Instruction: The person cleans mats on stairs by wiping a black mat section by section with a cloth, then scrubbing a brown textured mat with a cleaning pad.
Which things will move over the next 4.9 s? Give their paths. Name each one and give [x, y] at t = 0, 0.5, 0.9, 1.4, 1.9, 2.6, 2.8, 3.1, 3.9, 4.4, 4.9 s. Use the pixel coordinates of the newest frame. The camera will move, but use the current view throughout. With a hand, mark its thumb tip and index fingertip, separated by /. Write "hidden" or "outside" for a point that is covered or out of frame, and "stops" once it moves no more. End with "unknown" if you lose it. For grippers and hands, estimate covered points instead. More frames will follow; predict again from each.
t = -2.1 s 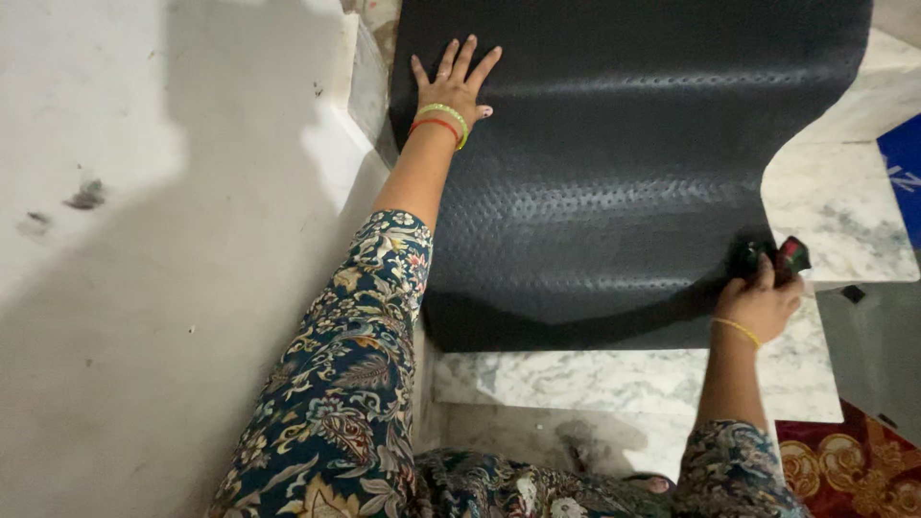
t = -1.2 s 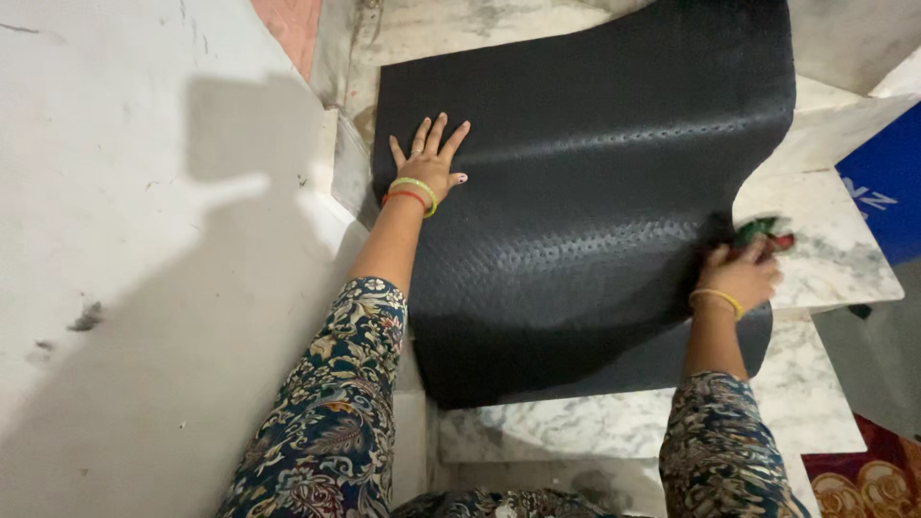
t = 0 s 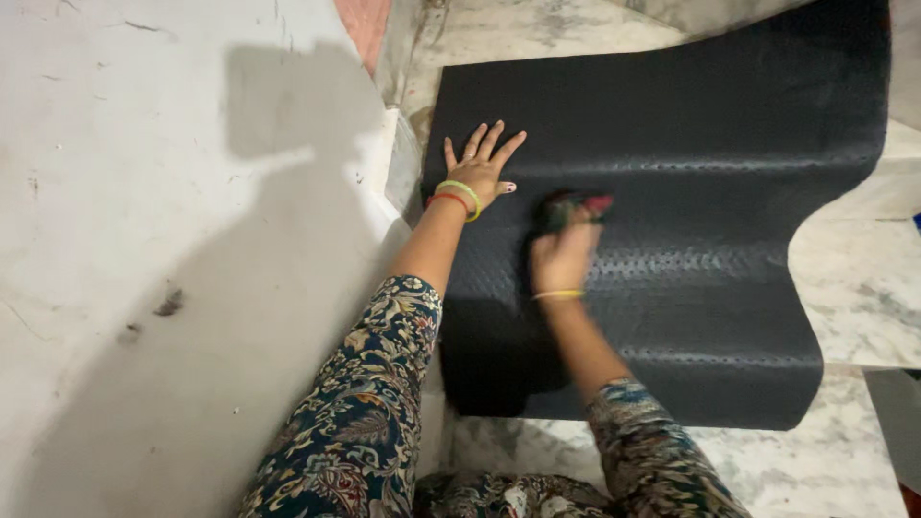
black rubber mat: [633, 227] [633, 227] [633, 227] [633, 227] [630, 220] [644, 153] [651, 136] [643, 125] [630, 166] stops
red, green and black cloth: [576, 211] [567, 303] [686, 324] [684, 294] [783, 278] [883, 178] [850, 109] [770, 100] [541, 147] [650, 173] [574, 193]
left hand: [512, 191]/[522, 135] [513, 193]/[523, 138] [522, 193]/[515, 142] [499, 198]/[452, 158] [480, 246]/[437, 236] [425, 116]/[408, 114] [442, 87]/[418, 92] [457, 97]/[434, 70] [498, 135]/[499, 110] [504, 151]/[504, 112] [507, 157]/[504, 111]
right hand: [555, 241]/[563, 214] [577, 334]/[576, 321] [649, 341]/[684, 313] [647, 316]/[677, 286] [753, 282]/[823, 261] [849, 179]/[910, 152] [832, 159]/[903, 82] [772, 114]/[769, 64] [517, 191]/[538, 131] [636, 196]/[640, 159] [562, 216]/[568, 187]

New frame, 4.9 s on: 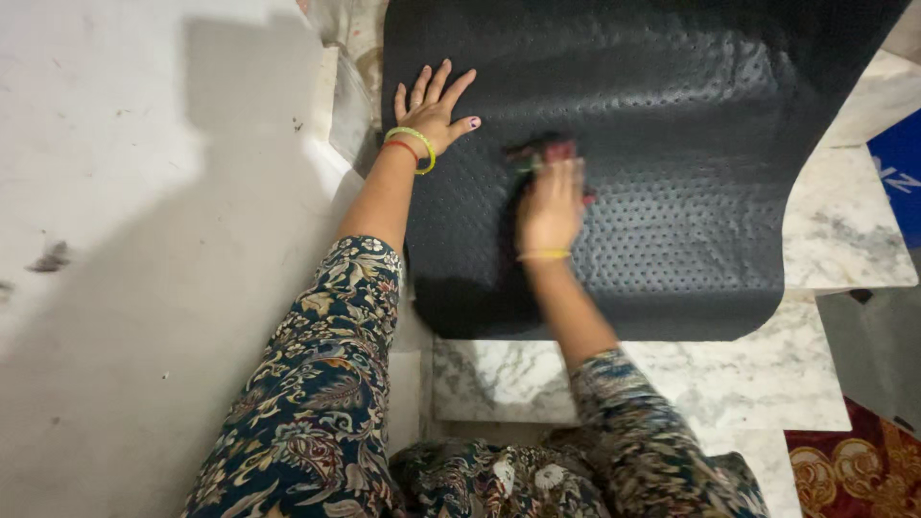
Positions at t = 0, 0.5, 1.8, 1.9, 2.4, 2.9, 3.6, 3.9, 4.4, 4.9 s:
red, green and black cloth: [548, 163] [644, 190] [736, 239] [634, 220] [571, 199] [603, 150] [791, 106] [808, 89] [770, 39] [629, 96]
left hand: [476, 125]/[471, 73] [473, 121]/[466, 71] [474, 112]/[456, 87] [475, 112]/[458, 72] [479, 126]/[474, 75] [482, 125]/[478, 73] [481, 124]/[478, 72] [480, 123]/[476, 74] [489, 134]/[478, 69] [477, 100]/[475, 74]
right hand: [537, 187]/[542, 156] [640, 220]/[642, 196] [718, 250]/[748, 243] [612, 246]/[628, 220] [593, 235]/[573, 208] [569, 180]/[598, 146] [769, 138]/[795, 92] [776, 123]/[836, 68] [754, 64]/[793, 17] [617, 123]/[651, 75]

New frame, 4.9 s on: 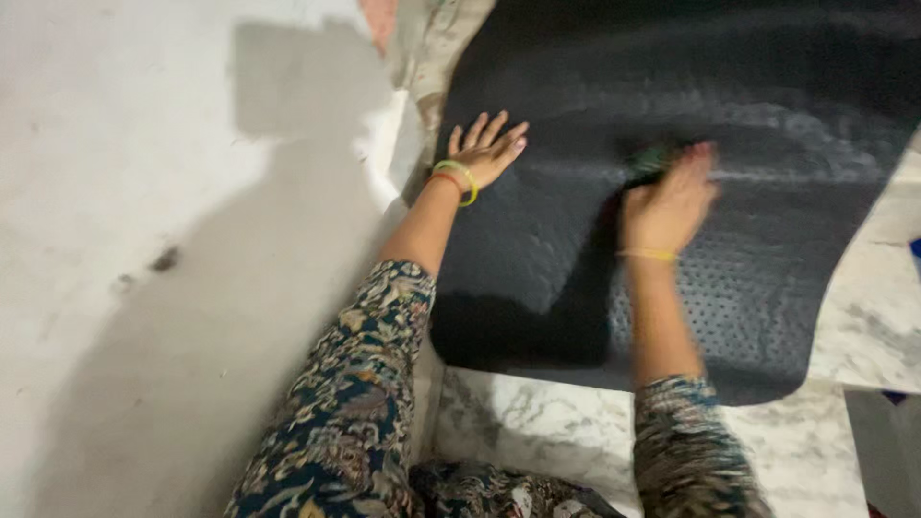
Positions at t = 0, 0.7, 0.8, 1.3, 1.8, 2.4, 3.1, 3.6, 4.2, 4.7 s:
red, green and black cloth: [669, 164] [755, 187] [847, 230] [495, 240] [773, 271] [468, 312] [633, 301] [540, 322] [542, 267] [746, 225]
left hand: [520, 150]/[521, 125] [529, 171]/[527, 124] [526, 177]/[529, 123] [528, 176]/[530, 122] [524, 175]/[525, 122] [528, 177]/[531, 123] [525, 173]/[526, 120] [527, 176]/[528, 122] stops
right hand: [655, 188]/[692, 148] [750, 214]/[758, 183] [818, 233]/[856, 211] [470, 263]/[459, 237] [750, 294]/[760, 260] [484, 322]/[460, 300] [632, 324]/[644, 300] [557, 342]/[541, 327] [543, 297]/[536, 269] [728, 252]/[743, 224]

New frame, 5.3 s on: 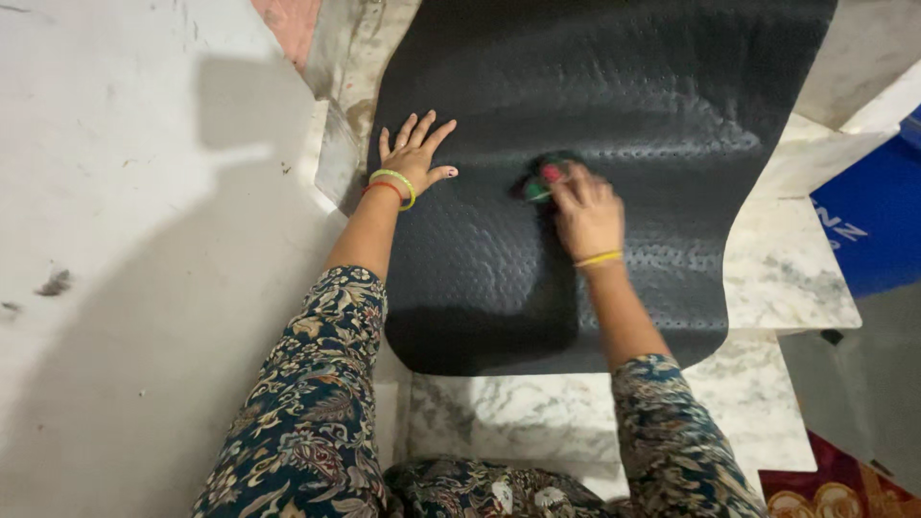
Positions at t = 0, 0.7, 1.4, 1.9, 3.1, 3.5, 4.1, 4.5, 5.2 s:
black rubber mat: [578, 173] [576, 185] [593, 189] [659, 181] [586, 174] [586, 173] [586, 173] [581, 166] [602, 181]
red, green and black cloth: [551, 180] [709, 232] [768, 261] outside [627, 143] [632, 135] [553, 307] [568, 310] [580, 312]
left hand: [455, 175]/[452, 124] [442, 204]/[383, 178] [407, 240]/[390, 220] [406, 153]/[372, 126] [445, 139]/[430, 88] [473, 169]/[439, 101] [466, 168]/[429, 102] stops
right hand: [569, 208]/[559, 179] [696, 230]/[721, 223] [763, 253]/[804, 229] outside [613, 160]/[623, 115] [632, 154]/[632, 129] [573, 288]/[569, 283] [593, 295]/[582, 279] [629, 267]/[605, 252]

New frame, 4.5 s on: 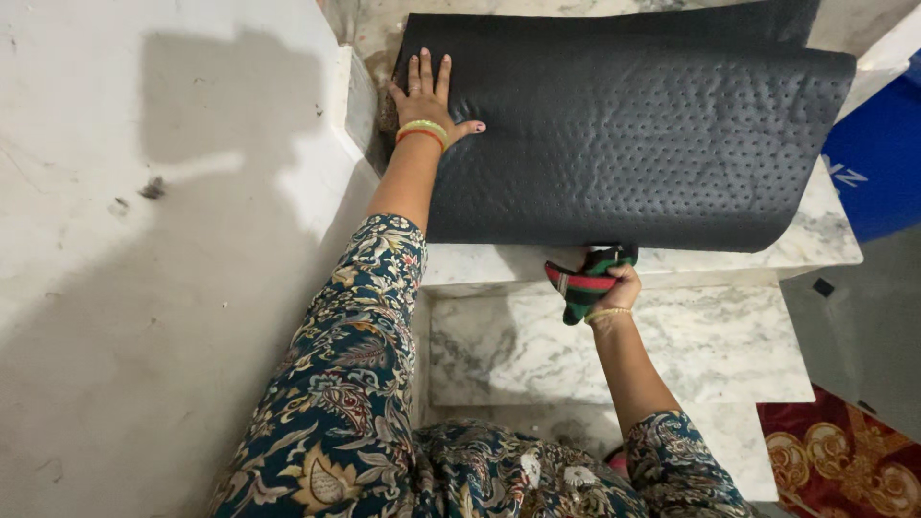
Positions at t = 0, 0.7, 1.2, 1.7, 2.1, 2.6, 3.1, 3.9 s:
black rubber mat: [612, 132] [634, 148] [605, 166] [615, 151] [598, 158] [596, 162] stops
red, green and black cloth: [587, 282] [601, 285] [577, 327] [552, 328] [502, 346] [519, 343] [577, 98] [521, 126]
right hand: [614, 267]/[602, 251] [655, 240]/[630, 224] [610, 299]/[589, 295] [572, 299]/[554, 301] [521, 309]/[504, 310] [514, 297]/[506, 313] [545, 73]/[598, 48] [528, 79]/[555, 63]

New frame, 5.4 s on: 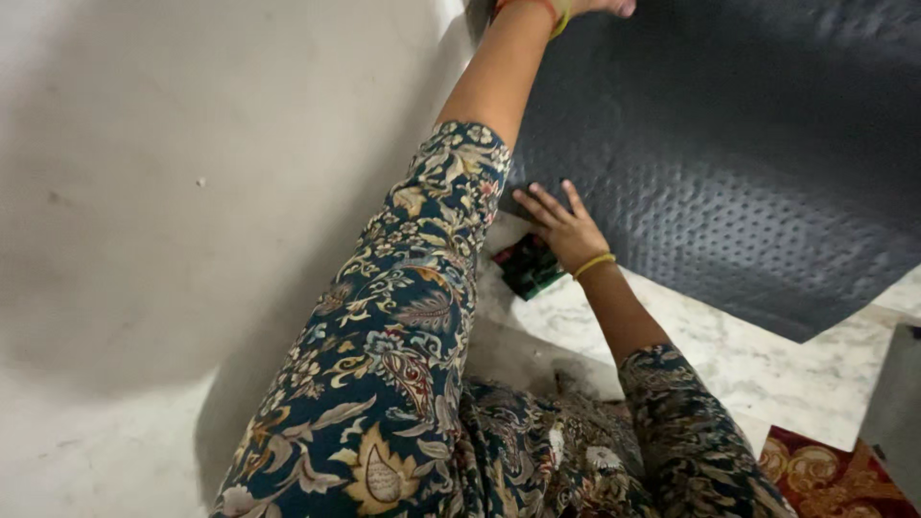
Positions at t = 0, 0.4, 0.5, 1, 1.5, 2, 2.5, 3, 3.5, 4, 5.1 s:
red, green and black cloth: [528, 266] [535, 261] [539, 264] [527, 196] outside outside outside outside outside outside [763, 75]
right hand: [544, 238]/[532, 223] [547, 279]/[529, 262] [551, 280]/[535, 265] [536, 232]/[537, 206] outside [904, 105]/outside [697, 6]/outside outside [781, 56]/outside [781, 69]/outside [789, 101]/outside

